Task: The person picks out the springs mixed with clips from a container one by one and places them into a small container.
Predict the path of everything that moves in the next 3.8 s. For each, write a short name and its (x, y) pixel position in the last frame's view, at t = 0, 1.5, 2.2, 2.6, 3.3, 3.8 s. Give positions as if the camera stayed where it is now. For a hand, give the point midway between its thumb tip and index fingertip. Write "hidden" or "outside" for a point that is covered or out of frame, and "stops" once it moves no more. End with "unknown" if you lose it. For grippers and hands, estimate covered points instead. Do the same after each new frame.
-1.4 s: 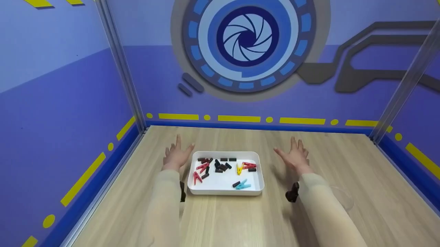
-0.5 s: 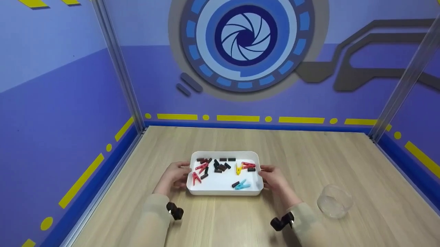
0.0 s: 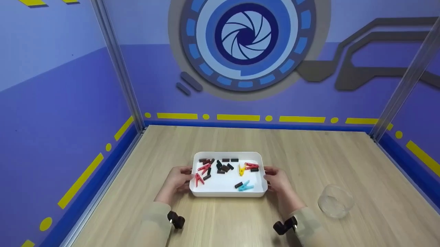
white plastic tray: (228, 174) (259, 195) stops
small dark spring: (254, 170) (254, 170) (254, 170) (254, 170) (286, 194) (282, 192)
left hand: (196, 174) (221, 191) stops
right hand: (266, 174) (301, 196) (302, 196) (293, 190) (288, 193) (284, 196)

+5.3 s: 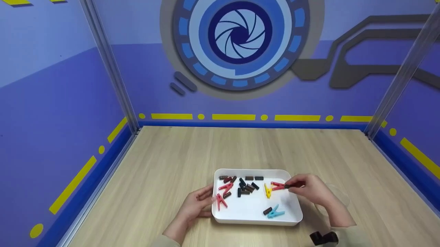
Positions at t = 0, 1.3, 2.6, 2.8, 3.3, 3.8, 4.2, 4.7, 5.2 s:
small dark spring: (288, 186) (329, 185) (336, 205) stops
right hand: (290, 190) (330, 189) (336, 197) (336, 197) (336, 195) (332, 192) (322, 188) (305, 188) (289, 193)

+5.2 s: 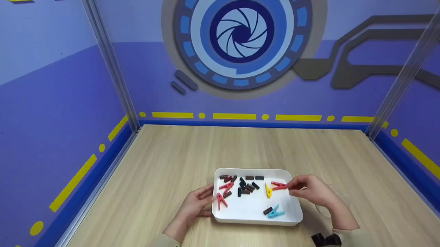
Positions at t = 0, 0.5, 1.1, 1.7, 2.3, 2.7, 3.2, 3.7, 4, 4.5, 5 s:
small dark spring: (267, 211) (267, 211) (267, 211) (267, 212) (267, 210) (267, 205) (269, 198) (274, 194) (280, 190) (294, 185) (310, 183)
right hand: (290, 193) (279, 199) (270, 205) (267, 213) (267, 213) (268, 207) (270, 202) (275, 198) (281, 193) (294, 189) (310, 187)

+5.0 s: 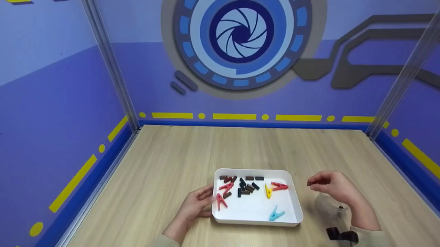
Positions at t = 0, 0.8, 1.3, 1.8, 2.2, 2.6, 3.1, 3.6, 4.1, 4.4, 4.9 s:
small dark spring: (310, 184) (329, 192) (322, 201) stops
right hand: (310, 187) (330, 194) (330, 196) (330, 195) (329, 194) (325, 191) (310, 187) (294, 186) (281, 185) (272, 183) (264, 182)

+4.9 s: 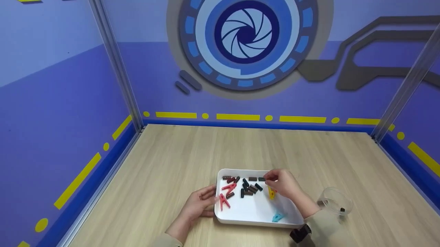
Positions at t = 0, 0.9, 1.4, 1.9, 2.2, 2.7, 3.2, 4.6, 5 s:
small dark spring: (262, 179) (263, 180) (263, 181) (263, 182) (263, 179) (265, 179) (266, 179) (284, 179) (292, 178)
right hand: (268, 183) (265, 184) (265, 185) (264, 185) (263, 184) (265, 183) (267, 183) (286, 183) (294, 182)

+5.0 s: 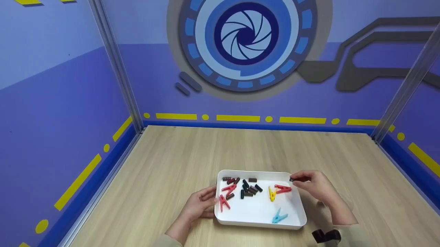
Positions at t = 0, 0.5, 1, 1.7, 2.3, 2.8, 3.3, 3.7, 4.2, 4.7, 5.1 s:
small dark spring: (292, 179) (308, 178) (327, 186) (327, 199) (327, 199) (327, 199) (327, 199) (327, 199) hidden hidden hidden
right hand: (294, 183) (309, 181) (328, 189) (333, 196) (333, 196) (330, 194) (321, 186) (310, 182) (297, 181) (291, 182) (286, 182)

